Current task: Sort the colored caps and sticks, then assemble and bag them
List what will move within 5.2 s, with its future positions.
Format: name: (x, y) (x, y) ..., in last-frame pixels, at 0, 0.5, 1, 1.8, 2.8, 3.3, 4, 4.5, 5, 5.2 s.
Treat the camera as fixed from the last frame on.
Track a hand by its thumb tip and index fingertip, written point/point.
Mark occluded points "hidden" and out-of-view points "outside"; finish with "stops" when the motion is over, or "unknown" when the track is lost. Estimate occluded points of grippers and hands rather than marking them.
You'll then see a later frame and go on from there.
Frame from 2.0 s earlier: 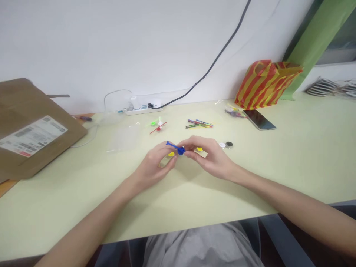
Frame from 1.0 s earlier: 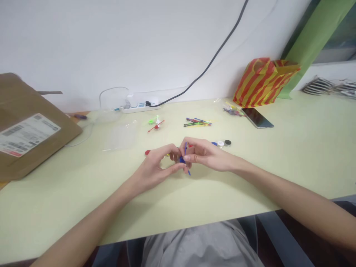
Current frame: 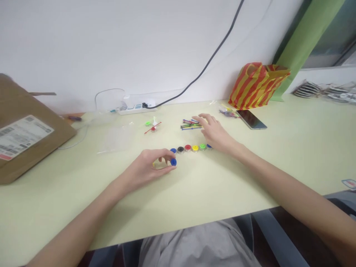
blue round cap: (174, 162) (171, 170) (160, 165) stops
red round cap: (154, 128) (154, 128) (154, 128) (154, 128) (145, 131) (177, 142) (179, 151) (179, 159) (179, 169) (174, 165)
red arrow stick: (152, 128) (152, 128) (152, 128) (152, 128) (143, 132) (173, 144) (180, 150) (182, 158) (185, 168) (189, 148)
left hand: (174, 167)/(175, 161) (172, 176)/(173, 172) (162, 168)/(164, 167) (142, 140)/(150, 134) (142, 134)/(144, 136) (173, 150)/(178, 149) (179, 155)/(179, 148) (179, 163)/(178, 163) (178, 176)/(177, 173) (178, 171)/(175, 168)
right hand: (206, 132)/(193, 118) (204, 130)/(195, 116) (204, 132)/(193, 125) (202, 134)/(194, 132) (202, 132)/(195, 131) (185, 146)/(178, 142) (179, 154)/(184, 155) (180, 161)/(185, 160) (182, 170)/(186, 167) (188, 152)/(189, 152)

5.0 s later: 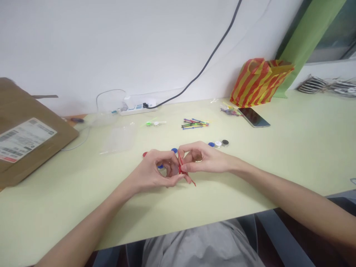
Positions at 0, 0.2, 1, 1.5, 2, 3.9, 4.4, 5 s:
red round cap: (180, 170) (174, 165) (177, 162) (176, 165) (173, 167) (169, 164) stops
red arrow stick: (185, 169) (190, 149) (193, 128) hidden hidden hidden hidden hidden
green round cap: (149, 124) (149, 124) (149, 124) (149, 124) (149, 124) (129, 103) (150, 119) (186, 147)
green arrow stick: (150, 123) (150, 123) (150, 123) (150, 123) (150, 123) (128, 102) (150, 118) (188, 147)
left hand: (179, 176)/(178, 174) (179, 171)/(175, 169) (177, 168)/(180, 163) (175, 168)/(178, 168) (174, 169)/(176, 171) (123, 106)/(125, 114) (174, 144)/(180, 144) (189, 154)/(185, 142)
right hand: (183, 171)/(186, 167) (188, 152)/(190, 152) (207, 127)/(197, 124) (199, 137)/(190, 137) (200, 137)/(191, 140) (199, 136)/(184, 129) (189, 143)/(177, 138) (188, 146)/(186, 149)

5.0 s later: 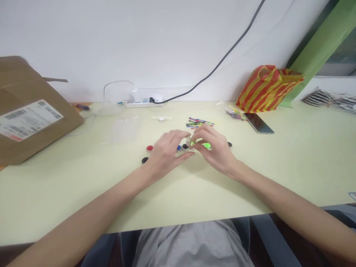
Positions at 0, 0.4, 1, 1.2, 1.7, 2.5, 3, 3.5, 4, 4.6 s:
green round cap: (192, 144) (185, 151) (184, 148) (186, 148) (189, 156) (183, 162) (180, 158) stops
green arrow stick: (194, 144) (188, 151) (193, 145) (199, 124) (197, 124) hidden hidden hidden hidden hidden
white round cap: (161, 119) (161, 119) (161, 119) (161, 119) (161, 119) (161, 119) (161, 119) (161, 119) (172, 128) (189, 143)
white arrow stick: (162, 118) (162, 118) (162, 118) (162, 118) (162, 118) (162, 118) (162, 118) (162, 118) (171, 126) (189, 143)
left hand: (194, 151)/(191, 139) (189, 150)/(186, 149) (187, 150)/(184, 149) (185, 148)/(189, 147) (193, 160)/(194, 156) (185, 164)/(185, 167) (181, 160)/(181, 162) (160, 128)/(155, 139) (152, 126)/(150, 137) (188, 151)/(186, 144)
right hand: (194, 143)/(192, 146) (193, 149)/(188, 154) (198, 143)/(195, 149) (206, 128)/(197, 127) (209, 128)/(198, 121) (208, 129)/(199, 131) (208, 131)/(199, 134) (187, 132)/(179, 125) (161, 121)/(160, 123) (188, 146)/(189, 149)

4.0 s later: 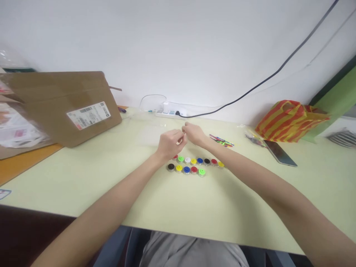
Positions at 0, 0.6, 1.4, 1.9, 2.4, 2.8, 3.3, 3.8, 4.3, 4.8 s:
white round cap: (198, 140) (214, 157) (215, 169) (210, 162) (213, 167) (209, 173) (206, 169) stops
white arrow stick: (198, 138) (219, 156) (224, 166) (235, 142) (229, 148) (226, 146) (222, 145) stops
left hand: (184, 135)/(180, 144) (215, 163)/(213, 157) (221, 171)/(221, 170) (214, 164)/(213, 162) (213, 169)/(219, 170) (213, 175)/(213, 174) (211, 171)/(212, 172) stops
right hand: (186, 132)/(185, 134) (217, 159)/(218, 161) (222, 170)/(227, 171) (238, 143)/(233, 145) (239, 143)/(230, 136) (237, 145)/(227, 144) (234, 150)/(226, 150) (234, 148)/(226, 147) stops

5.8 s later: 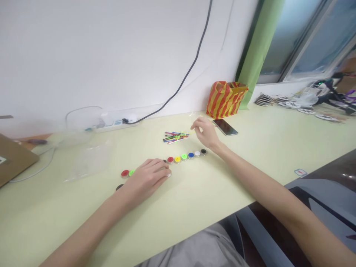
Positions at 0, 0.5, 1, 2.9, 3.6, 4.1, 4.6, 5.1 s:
small clear plastic bag: (204, 122) (201, 120) (199, 120) (193, 134) (200, 128) stops
black arrow spinner with cap: hidden hidden hidden hidden hidden (180, 150) (163, 154) (163, 154)
white arrow spinner with cap: hidden hidden hidden hidden hidden (172, 141) (188, 129) (185, 132)
bunch of colored arrow spinners: (204, 122) (202, 121) (201, 121) (151, 136) stops
left hand: (166, 175)/(170, 177) (166, 174)/(171, 174) (160, 169)/(166, 170) (118, 161)/(126, 147) (116, 160)/(123, 148) (129, 152)/(139, 136) (139, 159)/(154, 142) (131, 160)/(146, 152)
right hand: (197, 127)/(191, 131) (205, 127)/(203, 122) (204, 124)/(201, 121) (197, 131)/(190, 131) (131, 143)/(130, 145) (172, 137)/(172, 137) (186, 126)/(189, 127) (182, 129)/(186, 132)

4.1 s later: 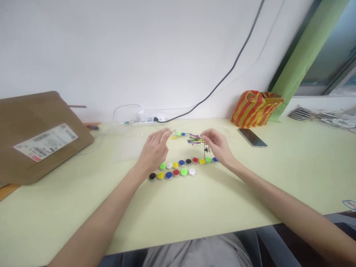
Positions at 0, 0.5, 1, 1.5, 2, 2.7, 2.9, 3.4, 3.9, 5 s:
black arrow spinner with cap: (206, 150) (190, 151) stops
white arrow spinner with cap: (202, 140) (218, 132) (216, 134) (215, 133) (212, 136) (211, 138) stops
left hand: (164, 144)/(173, 132) (170, 152)/(184, 139) (160, 151)/(173, 147) (164, 156)/(161, 159) (165, 158)/(161, 161) (166, 154)/(157, 159) (171, 155)/(165, 160) (174, 163)/(170, 164) (173, 157)/(170, 160) (173, 165)/(169, 166)
right hand: (203, 136)/(202, 137) (218, 128)/(219, 129) (214, 130)/(216, 134) (212, 132)/(214, 136) (210, 136)/(212, 138) (209, 138)/(210, 140) (208, 139)/(209, 141) stops

